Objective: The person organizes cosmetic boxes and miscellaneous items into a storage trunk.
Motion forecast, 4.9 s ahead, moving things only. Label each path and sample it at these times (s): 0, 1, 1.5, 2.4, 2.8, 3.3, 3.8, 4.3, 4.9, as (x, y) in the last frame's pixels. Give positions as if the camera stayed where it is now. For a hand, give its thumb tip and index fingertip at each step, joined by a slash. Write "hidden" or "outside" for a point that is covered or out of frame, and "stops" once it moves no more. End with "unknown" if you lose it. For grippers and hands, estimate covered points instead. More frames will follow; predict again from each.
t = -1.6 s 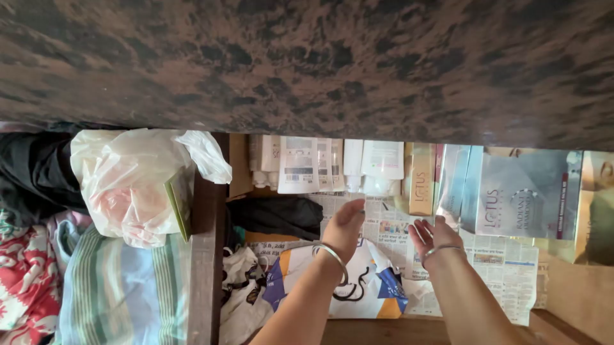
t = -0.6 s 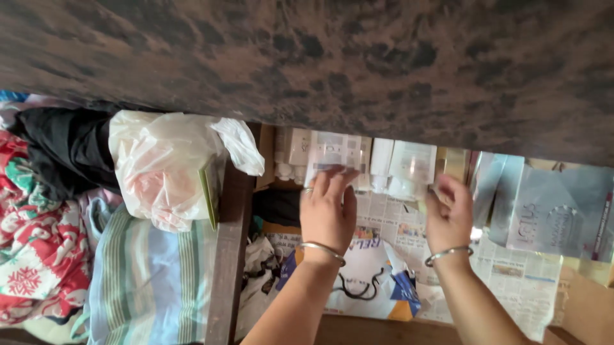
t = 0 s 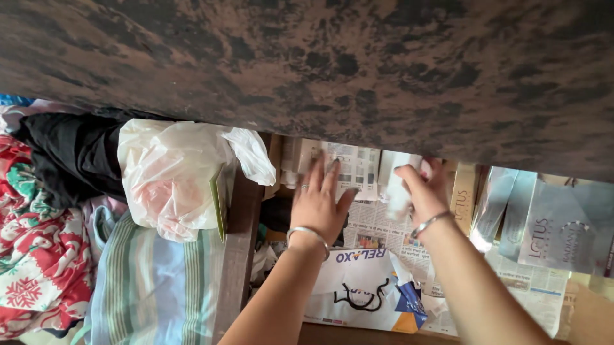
white tube with printed text: (403, 179) (390, 174) (380, 178) (345, 169) (344, 167) (343, 167) (351, 168) (351, 168) (362, 178)
white tube with pink flower and green label: hidden (421, 178) (415, 184) (411, 180) (396, 176) (399, 180) (403, 179) (397, 179) (396, 180)
left hand: (351, 191)/(335, 159) (355, 174)/(341, 145) (371, 170)/(355, 148) (382, 199)/(389, 163) (368, 183)/(378, 158) (382, 200)/(389, 164) (374, 199)/(391, 179) (370, 194)/(385, 176) (375, 237)/(409, 201)
right hand: (394, 173)/(438, 162) (373, 193)/(408, 170) (366, 199)/(392, 174) (416, 187)/(404, 194) (395, 196)/(405, 207) (409, 217)/(412, 204) (430, 229)/(411, 225) (416, 179)/(404, 178) (419, 216)/(427, 207)

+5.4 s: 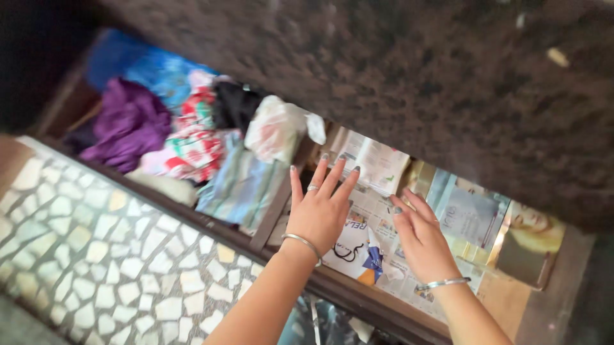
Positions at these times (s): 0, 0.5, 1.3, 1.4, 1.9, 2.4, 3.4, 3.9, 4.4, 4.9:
left hand: (344, 203)/(354, 172) outside unknown
right hand: (396, 213)/(392, 196) outside/(219, 318) outside outside outside outside outside outside outside outside

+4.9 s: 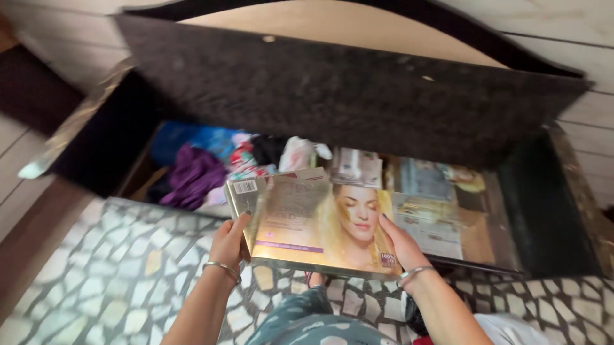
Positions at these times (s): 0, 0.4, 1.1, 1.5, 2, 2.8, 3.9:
gold Lotus facial kit box: (326, 225) (429, 194) (406, 192) (417, 199) (436, 189) (430, 196) (402, 193)
gold Lotus facial kit box: (245, 203) (332, 175) (353, 195) (345, 206) (351, 215) (353, 211) (351, 193)
left hand: (246, 215)/(248, 228) (327, 161)/(317, 168) (356, 181)/(346, 186) (343, 197)/(340, 203) (345, 209)/(344, 212) (349, 203)/(346, 209) (354, 191)/(343, 189)
right hand: (382, 217)/(366, 226) (444, 201)/(455, 207) (417, 186)/(427, 184) (433, 202)/(436, 205) (442, 202)/(435, 204) (431, 207)/(432, 208) (402, 204)/(414, 198)

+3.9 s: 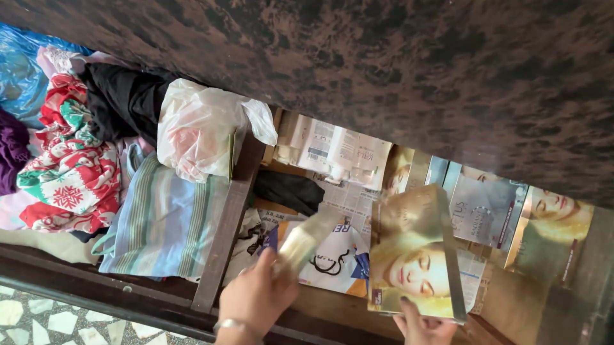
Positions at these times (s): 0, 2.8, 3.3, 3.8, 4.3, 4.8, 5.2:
gold Lotus facial kit box: (414, 254) hidden hidden (420, 209) (422, 210) (418, 214) (413, 211)
gold Lotus facial kit box: (307, 240) (313, 216) stops
left hand: (295, 281)/(275, 261) (414, 154)/(422, 138) (420, 124)/(419, 112) (415, 126)/(416, 125) (398, 139)/(403, 132) (403, 157)/(407, 146) (403, 161)/(408, 146)

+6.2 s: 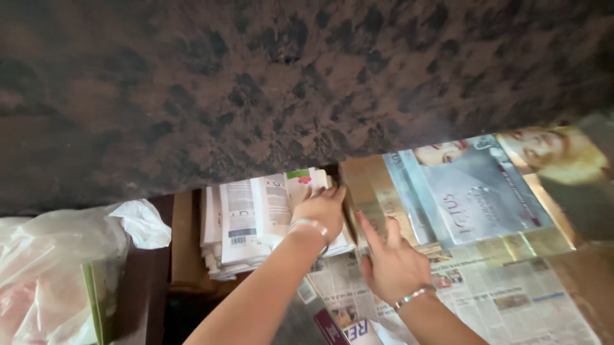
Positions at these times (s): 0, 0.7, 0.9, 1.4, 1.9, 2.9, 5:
gold Lotus facial kit box: (307, 316) (307, 316) (307, 316) outside (388, 239) (406, 211) hidden
left hand: (337, 211)/(341, 185) (389, 255)/(373, 194) (382, 262)/(373, 200) (280, 344)/(233, 331) (365, 335)/(330, 274) outside/(292, 252) unknown
right hand: (370, 261)/(361, 209) (377, 266)/(378, 268) (365, 272)/(367, 267) outside/(328, 319) (433, 229)/(425, 226) outside/(404, 281) unknown

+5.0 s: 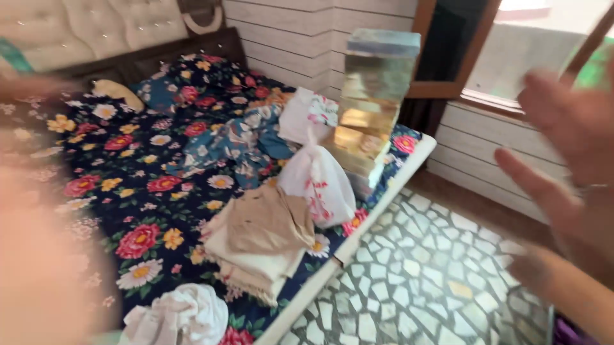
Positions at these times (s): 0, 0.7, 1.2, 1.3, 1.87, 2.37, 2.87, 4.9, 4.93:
silver Lotus Radiant Diamond box: (384, 43) (384, 43) (384, 43) (388, 42) (385, 49) (532, 137) (580, 257) outside outside
gold Lotus facial kit box: (380, 65) (380, 65) (380, 65) (387, 64) (386, 72) (510, 169) (523, 296) outside outside
left hand: (203, 89)/(210, 9) (383, 72)/(378, 63) (369, 46)/(364, 49) (365, 42)/(357, 44) (366, 33)/(360, 36) (463, 94)/(478, 104) (491, 194)/(508, 212) outside outside
right hand: (479, 180)/(503, 96) (439, 111)/(435, 89) (428, 59)/(429, 57) (427, 49)/(428, 51) (421, 38)/(420, 37) (580, 138)/(603, 141) outside outside outside

